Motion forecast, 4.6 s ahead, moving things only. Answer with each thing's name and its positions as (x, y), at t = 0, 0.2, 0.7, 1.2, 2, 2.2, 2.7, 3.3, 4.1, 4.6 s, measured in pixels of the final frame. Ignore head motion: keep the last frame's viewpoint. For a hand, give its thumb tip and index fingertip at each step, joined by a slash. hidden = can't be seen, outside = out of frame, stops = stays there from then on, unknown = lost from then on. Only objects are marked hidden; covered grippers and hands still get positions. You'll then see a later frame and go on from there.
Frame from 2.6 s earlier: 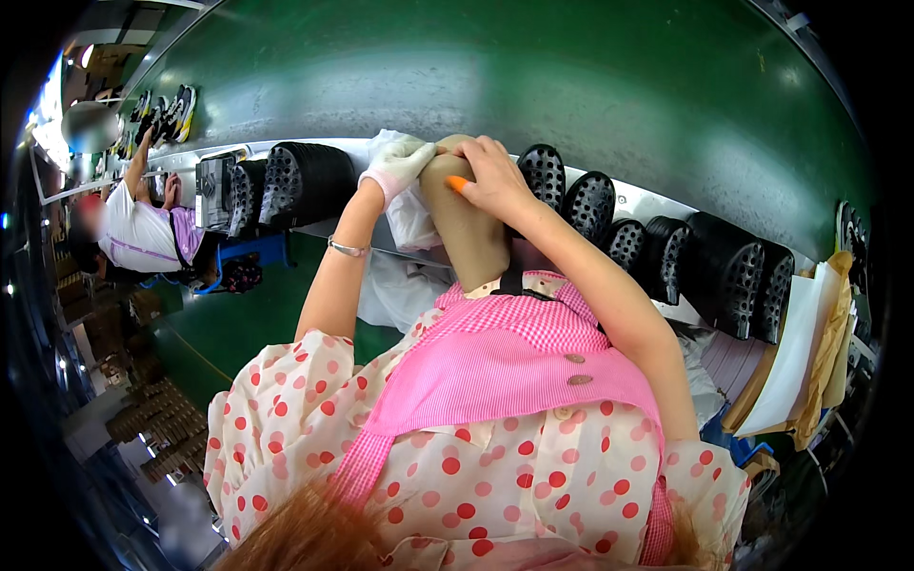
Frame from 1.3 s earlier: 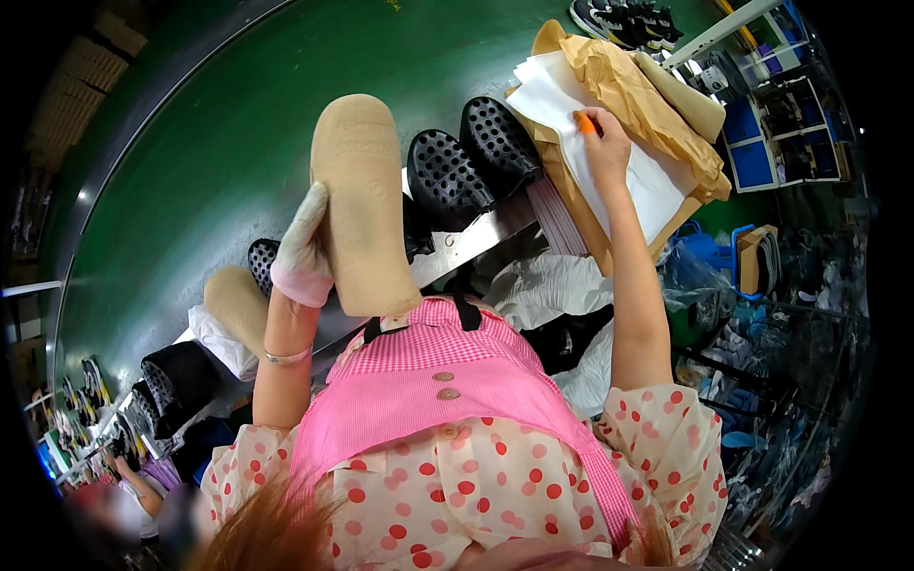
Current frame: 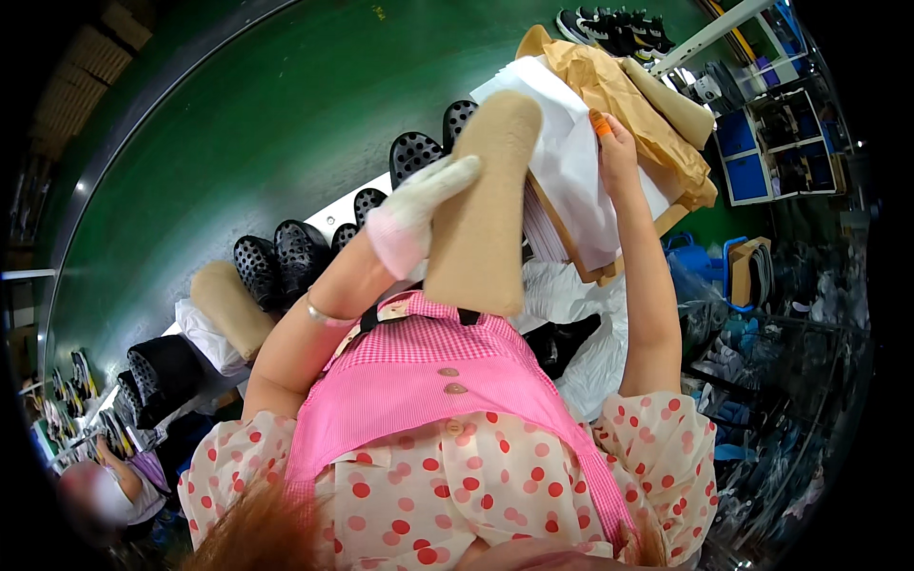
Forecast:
tan cardboard shoe insert: (486, 204) (511, 190) (501, 189) (491, 187) (583, 169) (601, 174) (406, 209) hidden hidden hidden
white tissue paper sheet: (578, 157) (586, 160) (532, 174) (617, 153) (736, 117) (783, 127) (413, 178) (287, 174) (354, 179) (378, 157)
white tissue paper sheet: hidden hidden hidden hidden (581, 64) (592, 70) (541, 113) (471, 170) hidden hidden
left hand: (471, 161)/(495, 164) (506, 149)/(521, 155) (510, 164)/(522, 170) (487, 138)/(505, 143) (596, 121)/(591, 135) (614, 119)/(603, 134) (393, 145)/(431, 127) (294, 167)/(319, 141) (341, 171)/(358, 147) (369, 165)/(373, 137)
right hand: (590, 117)/(583, 121) (622, 99)/(607, 98) (457, 187)/(456, 170) (648, 130)/(650, 108) (791, 67)/(787, 61) (806, 76)/(801, 67) (418, 158)/(426, 147) (314, 179)/(356, 109) (398, 157)/(387, 122) (387, 171)/(387, 131)

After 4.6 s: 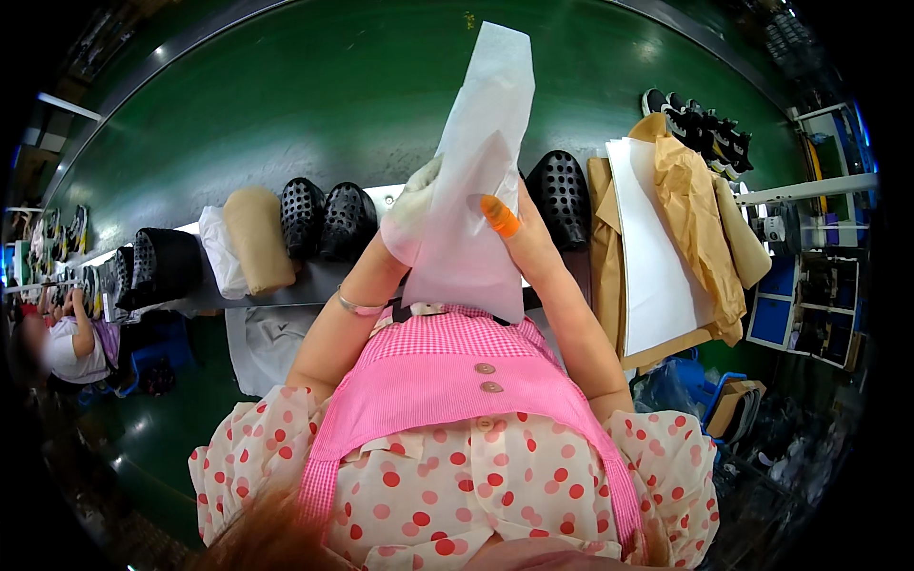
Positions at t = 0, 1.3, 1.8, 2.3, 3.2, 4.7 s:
tan cardboard shoe insert: hidden (388, 44) (404, 76) (425, 79) hidden hidden
white tissue paper sheet: (478, 178) (360, 162) (357, 188) (406, 184) (397, 188) (415, 124)
left hand: (465, 180)/(478, 153) (340, 173)/(376, 152) (343, 207)/(362, 171) (369, 79)/(385, 71) (378, 98)/(373, 77) (371, 82)/(430, 91)
right hand: (482, 196)/(492, 152) (414, 140)/(437, 106) (348, 196)/(447, 130) (399, 205)/(483, 131) (373, 216)/(453, 140) (460, 152)/(426, 135)

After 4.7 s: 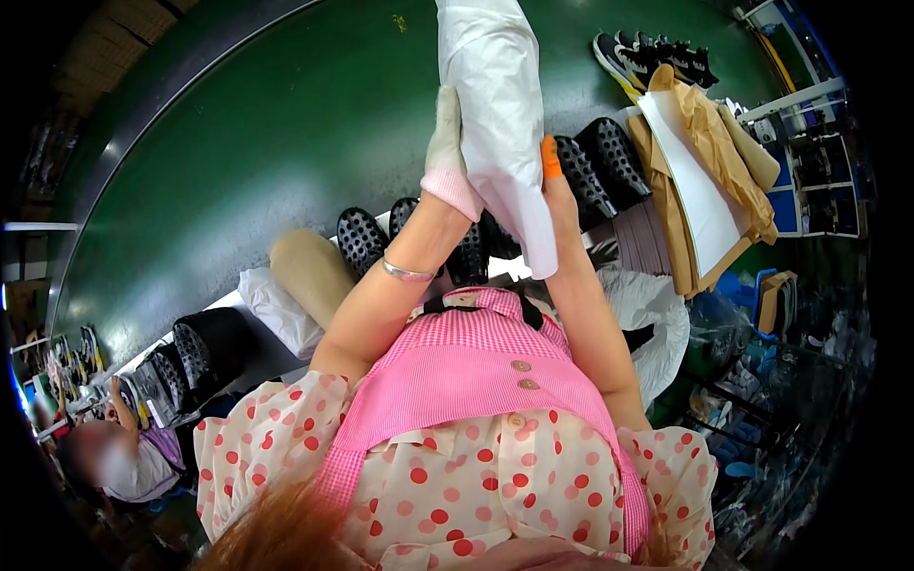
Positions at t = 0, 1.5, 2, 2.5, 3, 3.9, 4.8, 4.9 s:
white tissue paper sheet: (497, 121) (536, 147) (551, 141) (545, 173) (551, 182) (532, 167) (501, 155) (494, 148)
left hand: (447, 87)/(493, 87) (448, 81)/(479, 86) (511, 172)/(533, 179) (525, 247)/(529, 232) (522, 255)/(527, 246) (462, 66)/(470, 70) (493, 108)/(500, 99) (489, 110)/(492, 95)
right hand: (553, 140)/(505, 131) (602, 154)/(555, 134) (601, 153)/(568, 129) (601, 166)/(575, 131) (606, 164)/(575, 142) (593, 158)/(563, 138) (566, 139)/(531, 128) (559, 141)/(531, 130)

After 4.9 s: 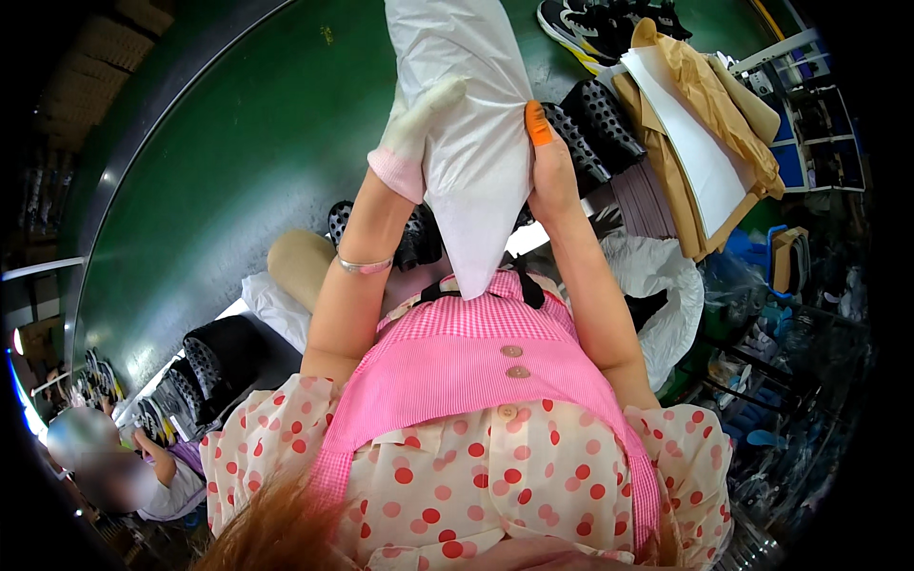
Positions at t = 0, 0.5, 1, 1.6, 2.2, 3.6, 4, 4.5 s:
white tissue paper sheet: (468, 121) (487, 128) (446, 132) (453, 156) (450, 99) (428, 80) (455, 78) (454, 81)
left hand: (455, 83)/(460, 69) (463, 109)/(431, 82) (419, 88)/(419, 68) (343, 81)/(477, 65) (344, 41)/(377, 13) (328, 52)/(384, 21) (346, 60)/(398, 23) (359, 79)/(438, 54)
right hand: (536, 107)/(507, 98) (434, 101)/(445, 39) (510, 122)/(471, 122) (507, 111)/(457, 127) (465, 159)/(470, 134) (474, 178)/(457, 158) (484, 168)/(469, 150) (519, 164)/(510, 121)

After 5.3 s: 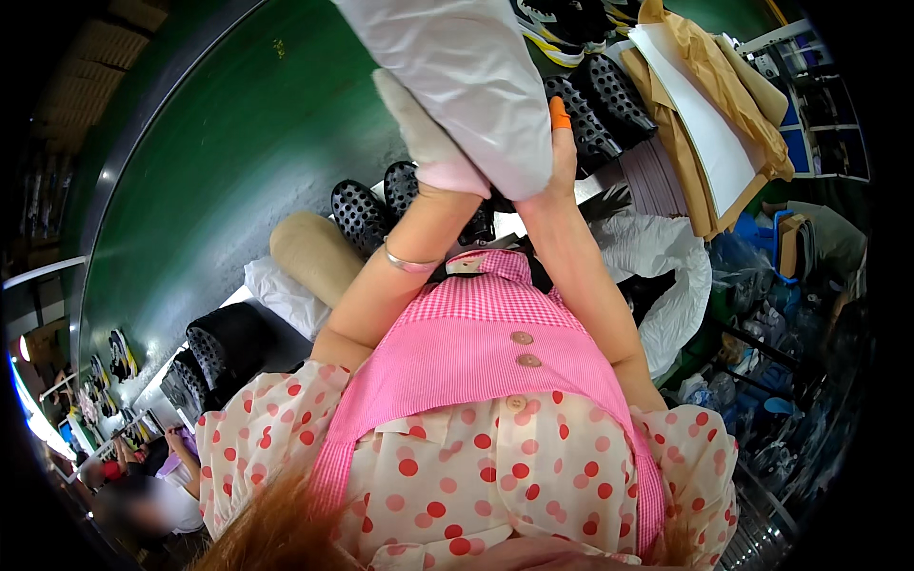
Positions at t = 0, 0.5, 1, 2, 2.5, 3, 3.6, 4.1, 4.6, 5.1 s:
white tissue paper sheet: (464, 79) (431, 84) (437, 76) (488, 214) (484, 131) (245, 330) (278, 298) (272, 306) (254, 301) (254, 301)
black, white and yellow sneaker: (550, 29) (550, 29) (550, 29) (550, 29) (550, 29) (550, 29) (550, 29) (550, 29) (550, 29) outside
black, white and yellow sneaker: (586, 19) (586, 19) (586, 19) (586, 19) (586, 19) (586, 19) (586, 19) (586, 19) (496, 2) (491, 12)
left hand: (371, 74)/(438, 35) (420, 84)/(450, 59) (386, 83)/(443, 56) (479, 114)/(476, 90) (439, 164)/(405, 110) (255, 330)/(233, 325) (293, 290)/(261, 308) (271, 311)/(242, 315) (391, 106)/(378, 89) (459, 28)/(422, 14)
right hand: (559, 96)/(503, 78) (525, 139)/(499, 113) (556, 175)/(544, 153) (493, 75)/(498, 92) (516, 36)/(506, 50) (338, 165)/(324, 172) (397, 184)/(375, 187) (421, 187)/(413, 178) (533, 40)/(548, 38) (486, 44)/(495, 41)

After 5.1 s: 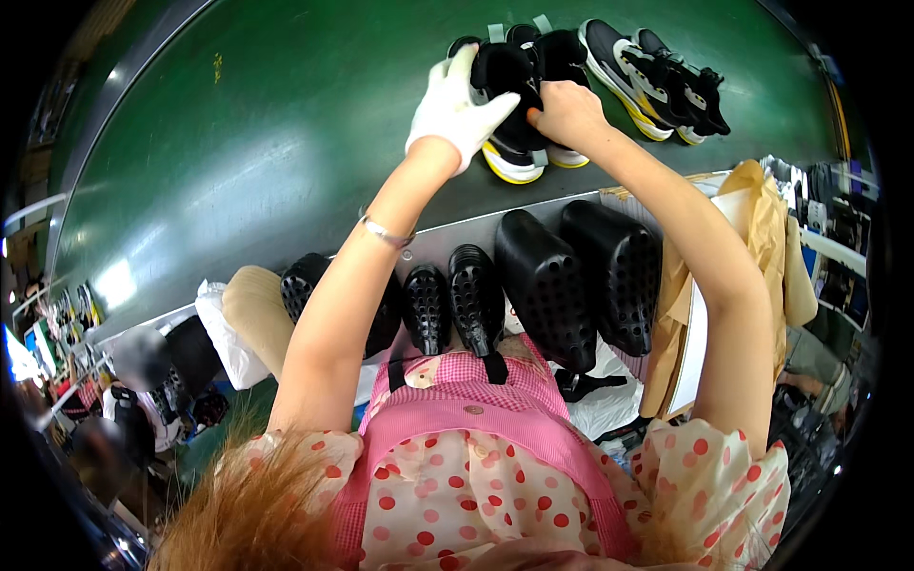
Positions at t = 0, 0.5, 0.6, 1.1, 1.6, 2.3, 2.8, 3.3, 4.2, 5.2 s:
black, white and yellow sneaker: (500, 114) (436, 124) (432, 126) (429, 128) (325, 171) (283, 145) (283, 145) (275, 135) (289, 154) (198, 216)
black, white and yellow sneaker: (558, 89) (507, 113) (503, 114) (495, 112) (399, 120) stops
black perforated plastic shoe insert: (304, 285) (304, 285) (304, 285) (304, 285) (304, 285) (274, 339) (278, 228) (304, 177) hidden (192, 214)
black perforated plastic shoe insert: (381, 310) (381, 310) (381, 310) (381, 310) (381, 310) (381, 310) (381, 310) (381, 310) (381, 310) (346, 247)
left hand: (505, 98)/(464, 53) (385, 94)/(392, 98) (382, 94)/(389, 99) (383, 97)/(389, 96) (274, 155)/(266, 127) (229, 280)/(247, 245) (260, 183)/(290, 179) (328, 207)/(323, 185) (329, 188)/(326, 187) (298, 268)/(324, 261)
right hand: (534, 115)/(547, 109) (463, 159)/(503, 151) (455, 159)/(503, 151) (445, 161)/(479, 151) (325, 254)/(345, 234) (306, 372)/(313, 328) (301, 268)/(322, 246) (319, 149)/(332, 130) (293, 220)/(299, 182) (346, 343)/(353, 317)

